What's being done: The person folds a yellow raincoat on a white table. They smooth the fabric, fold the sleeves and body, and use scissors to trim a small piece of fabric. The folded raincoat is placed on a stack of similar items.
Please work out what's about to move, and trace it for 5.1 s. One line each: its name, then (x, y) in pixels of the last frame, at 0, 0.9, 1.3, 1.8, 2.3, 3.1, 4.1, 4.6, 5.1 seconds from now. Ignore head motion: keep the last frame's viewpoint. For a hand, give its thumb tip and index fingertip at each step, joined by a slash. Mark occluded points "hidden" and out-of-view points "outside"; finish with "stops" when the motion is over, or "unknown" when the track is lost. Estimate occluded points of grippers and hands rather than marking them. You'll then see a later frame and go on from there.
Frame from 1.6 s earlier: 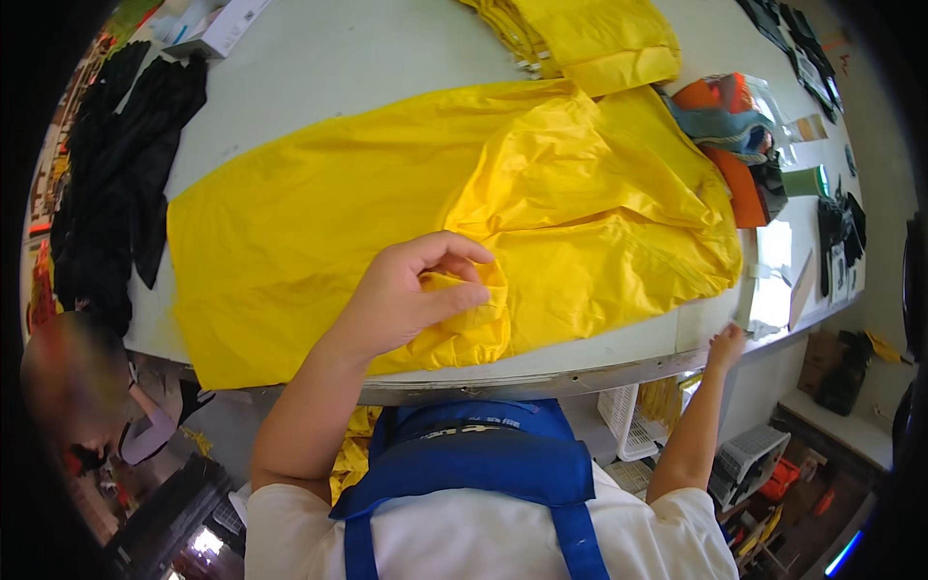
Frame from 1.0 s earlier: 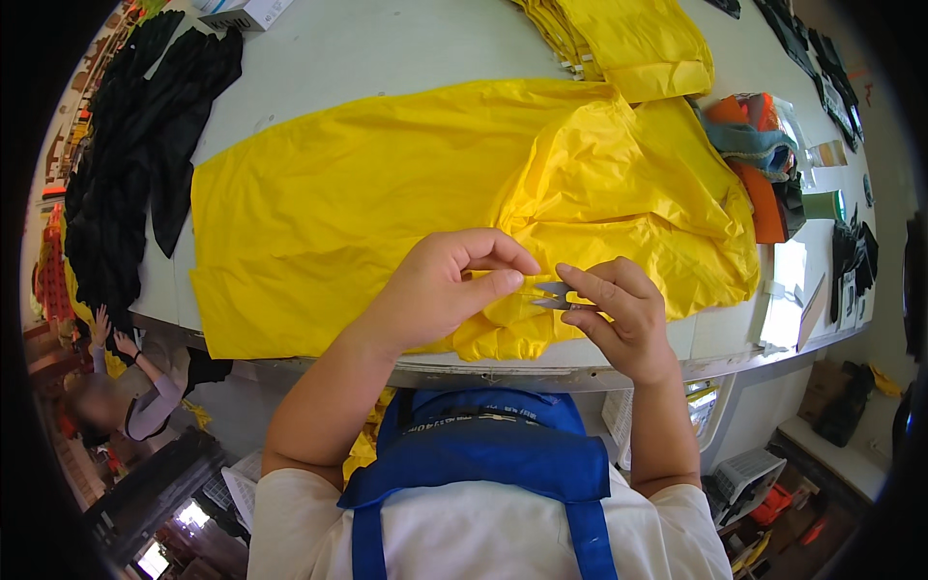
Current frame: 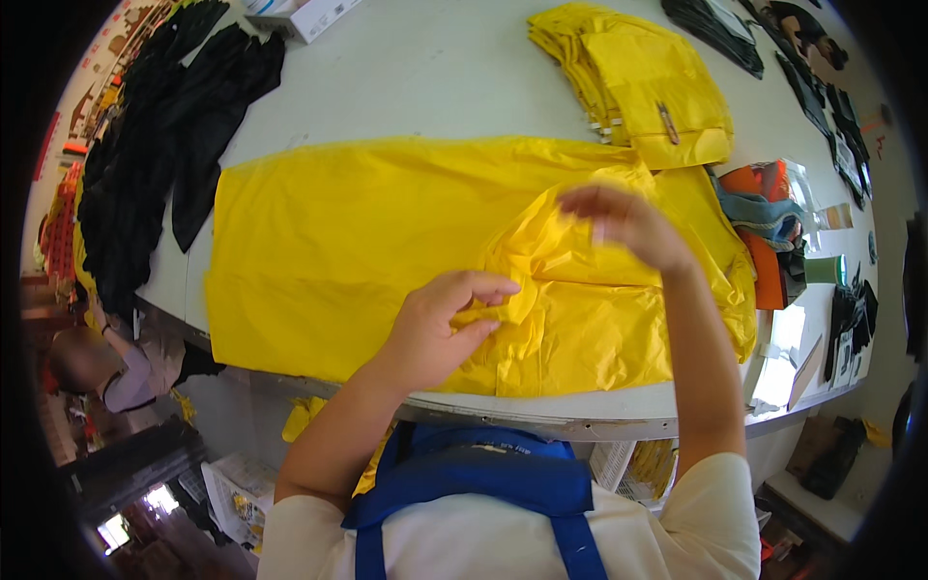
yellow raincoat: (464, 254) (490, 265) (404, 270) (441, 260) (439, 259) (448, 249) (501, 320) (533, 315) (451, 318)
left hand: (491, 323)/(508, 292) (380, 195)/(381, 182) (234, 252)/(219, 257) (203, 351)/(186, 361) (385, 212)/(376, 208) (360, 149)/(364, 131) (438, 376)/(445, 331) (429, 369)/(438, 329) (368, 360)/(345, 320)
right hand: (582, 236)/(565, 193) (612, 210)/(637, 187) (641, 216)/(660, 193) (648, 211)/(667, 189) (638, 201)/(645, 176) (649, 190)/(658, 166) (680, 358)/(695, 320) (732, 284)/(729, 276) (574, 355)/(586, 312)

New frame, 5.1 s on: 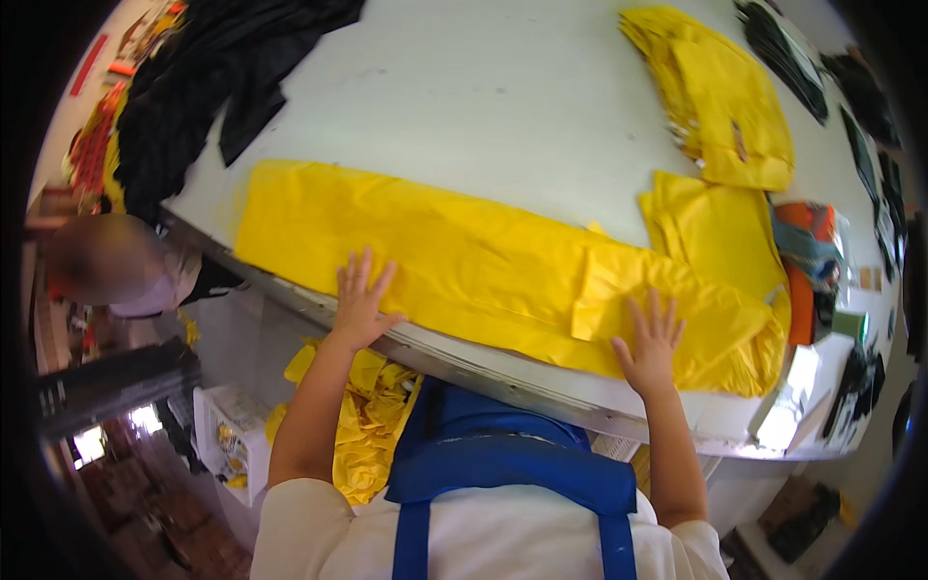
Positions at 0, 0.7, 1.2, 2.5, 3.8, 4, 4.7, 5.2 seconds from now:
yellow raincoat: (500, 278) (455, 254) (665, 167) (575, 320) (572, 325) (564, 320) (550, 313) (553, 321)
left hand: (401, 306)/(388, 260) (283, 242)/(289, 235) (740, 315)/(742, 275) (395, 324)/(422, 301) (445, 208)/(426, 207) (448, 200)/(438, 191) (443, 267)/(447, 228) (420, 287)/(432, 233)
right hand: (613, 342)/(633, 302) (505, 342)/(553, 286) (400, 345)/(414, 296) (714, 368)/(728, 345) (706, 334)/(713, 341) (712, 339)/(725, 342) (674, 326)/(701, 309) (564, 318)/(584, 288)

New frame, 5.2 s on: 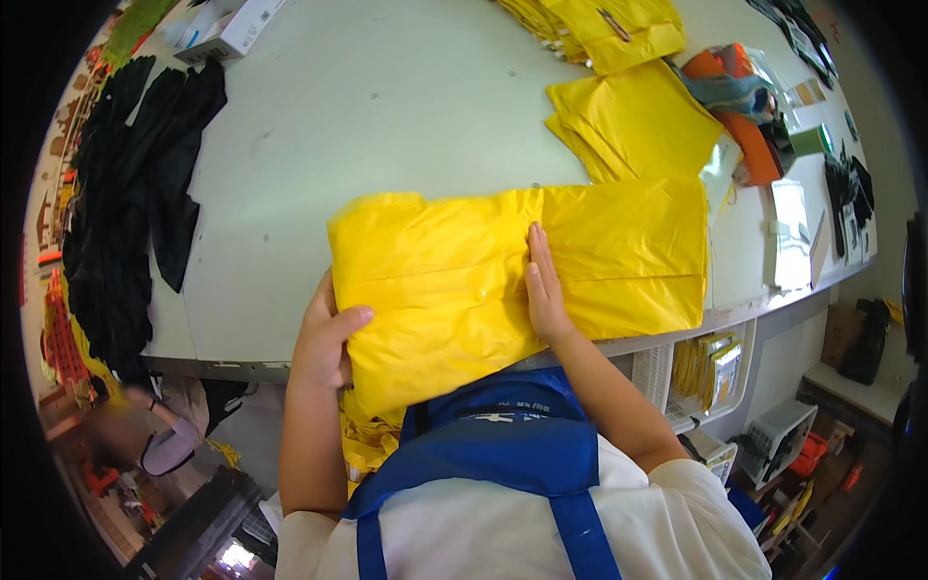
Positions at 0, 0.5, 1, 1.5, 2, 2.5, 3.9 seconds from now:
yellow raincoat: (515, 275) (653, 257) (623, 248) (639, 252) (647, 247) (636, 246) (564, 245)
left hand: (372, 310)/(364, 257) (650, 323)/(678, 262) (564, 313)/(596, 287) (647, 197)/(635, 163) (654, 216)/(631, 203) (649, 205)/(622, 194) (558, 303)/(548, 282)
right hand: (527, 267)/(532, 231) (541, 235)/(547, 206) (621, 357)/(603, 336) (712, 202)/(705, 181) (694, 190)/(689, 189) (684, 175)/(678, 174) (610, 207)/(630, 198)

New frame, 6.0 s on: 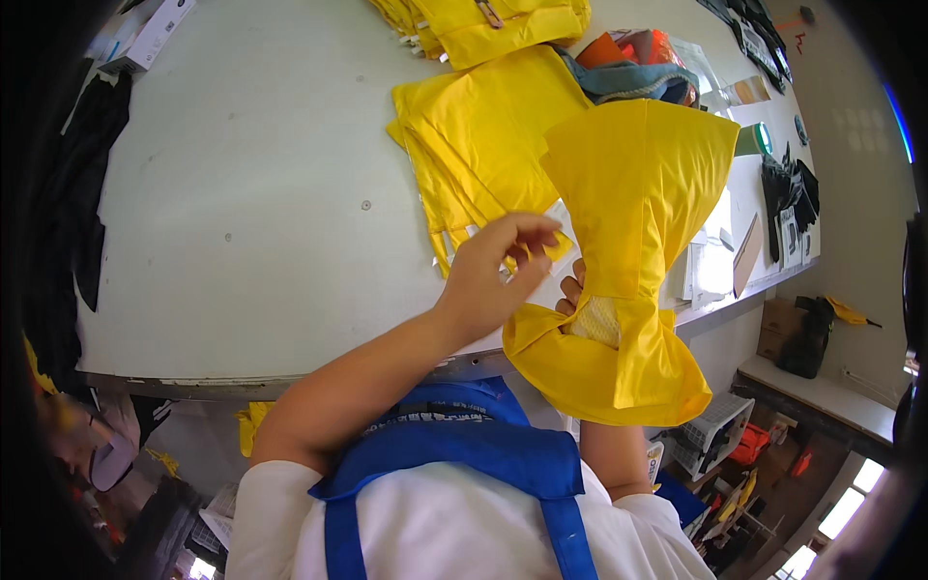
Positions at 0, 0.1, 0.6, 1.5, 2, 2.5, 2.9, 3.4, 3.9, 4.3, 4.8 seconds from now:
yellow raincoat: (626, 261) (631, 266) (676, 279) (627, 223) (454, 224) (430, 247) (412, 329) (407, 341) (407, 325) (436, 298) (432, 346)
yellow storage pouch: (493, 130) (493, 130) (525, 144) (407, 218) (359, 271) (351, 265) (356, 224) (348, 226) (327, 232) (313, 213) (365, 179)
left hand: (546, 262)/(550, 226) (570, 317)/(578, 284) (518, 232)/(523, 215) (347, 280)/(345, 273) (365, 368)/(300, 333) (355, 348)/(328, 314) (353, 328)/(357, 312) (342, 321)/(344, 297) (340, 340)/(350, 310) (341, 340)/(347, 311) (369, 323)/(306, 279)
right hand: (636, 300)/(599, 263) (637, 303)/(600, 267) (686, 304)/(652, 273) (633, 286)/(602, 236) (471, 262)/(480, 223) (462, 306)/(477, 252) (486, 349)/(470, 318) (486, 367)/(474, 335) (476, 355)/(465, 313) (469, 330)/(470, 255) (425, 298)/(413, 241)

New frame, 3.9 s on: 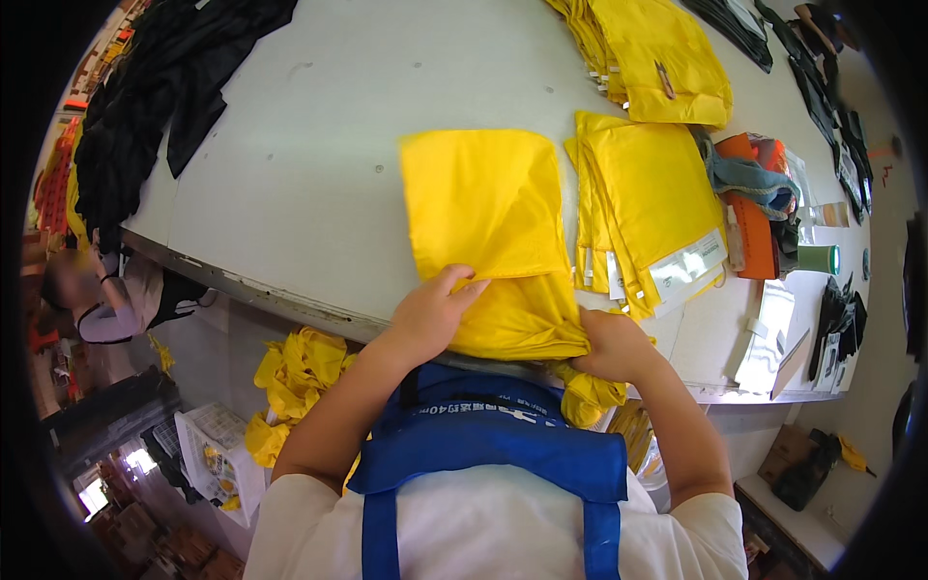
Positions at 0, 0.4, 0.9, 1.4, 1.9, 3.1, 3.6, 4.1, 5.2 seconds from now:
yellow raincoat: (525, 316) (563, 300) (556, 338) (553, 276) (508, 305) (490, 294) (416, 245) (444, 282) (465, 285)
yellow storage pouch: (486, 206) (481, 181) (531, 175) (545, 154) (503, 192) (494, 190) (466, 318) stops
left hand: (466, 305)/(487, 281) (477, 303)/(495, 279) (498, 300)/(463, 236) (503, 317)/(505, 267) (500, 302)/(490, 257) (448, 292)/(433, 251) (407, 254)/(383, 236) (432, 279)/(431, 263) (444, 293)/(426, 251)
right hand: (578, 361)/(579, 323) (584, 336)/(604, 274) (574, 292)/(567, 243) (572, 221)/(572, 207) (507, 258)/(513, 232) (492, 231)/(497, 211) (437, 233)/(445, 201) (446, 246)/(452, 216) (481, 210)/(477, 211)

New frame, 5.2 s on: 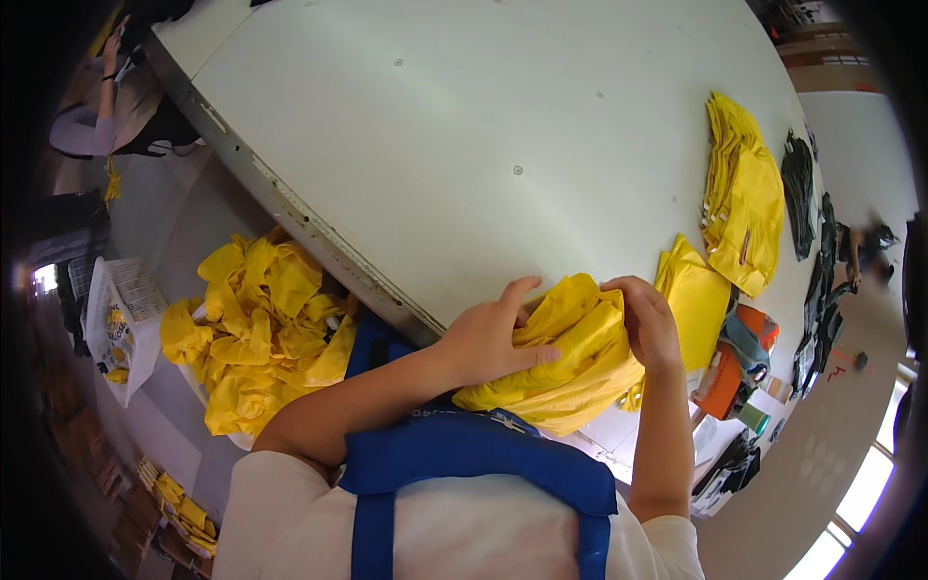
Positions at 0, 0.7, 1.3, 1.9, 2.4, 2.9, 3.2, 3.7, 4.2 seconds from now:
yellow raincoat: (566, 348) (578, 354) (586, 359) (585, 362) (569, 378) (549, 363) (539, 350) (520, 336) (501, 321)
yellow storage pouch: (592, 394) (600, 396) (622, 392) (600, 403) (590, 415) (584, 409) (575, 404) (558, 394) (553, 375)
left hand: (548, 348)/(539, 293) (552, 379)/(551, 318) (548, 388)/(553, 332) (558, 390)/(558, 351) (549, 351)/(550, 352) (542, 329)/(548, 319) (526, 316)/(536, 302) (543, 265)/(543, 256) (510, 268)/(510, 262)
right hand: (617, 297)/(603, 287) (631, 286)/(632, 281) (650, 276)/(642, 269) (616, 401)/(605, 320) (594, 402)/(590, 346) (586, 364)/(595, 317) (590, 335)/(595, 297) (568, 299)/(566, 275) (550, 261)/(570, 249)

